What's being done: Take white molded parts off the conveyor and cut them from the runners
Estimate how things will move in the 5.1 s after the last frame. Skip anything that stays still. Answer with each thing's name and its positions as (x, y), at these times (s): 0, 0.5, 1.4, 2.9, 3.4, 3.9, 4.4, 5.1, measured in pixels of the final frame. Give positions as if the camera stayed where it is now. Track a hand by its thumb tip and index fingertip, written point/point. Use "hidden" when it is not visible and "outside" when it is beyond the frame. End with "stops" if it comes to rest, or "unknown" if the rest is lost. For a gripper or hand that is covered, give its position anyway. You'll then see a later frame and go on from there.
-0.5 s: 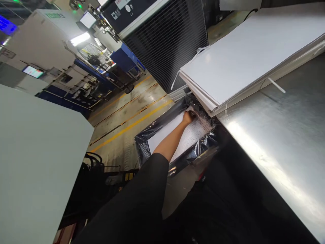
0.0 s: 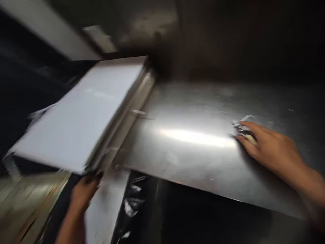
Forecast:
white plastic runner: (241, 122) (247, 120) (252, 120) (243, 123) (245, 126) (245, 124) (244, 123) (244, 127)
cream-handled cutting nippers: (247, 136) (268, 129) (279, 120) (261, 133) stops
right hand: (240, 136)/(240, 125) (254, 127)/(250, 126) (257, 121)/(256, 125) (247, 130)/(247, 134) (249, 134)/(247, 132) (247, 132)/(253, 138) (248, 130)/(248, 135) (251, 134)/(247, 131)

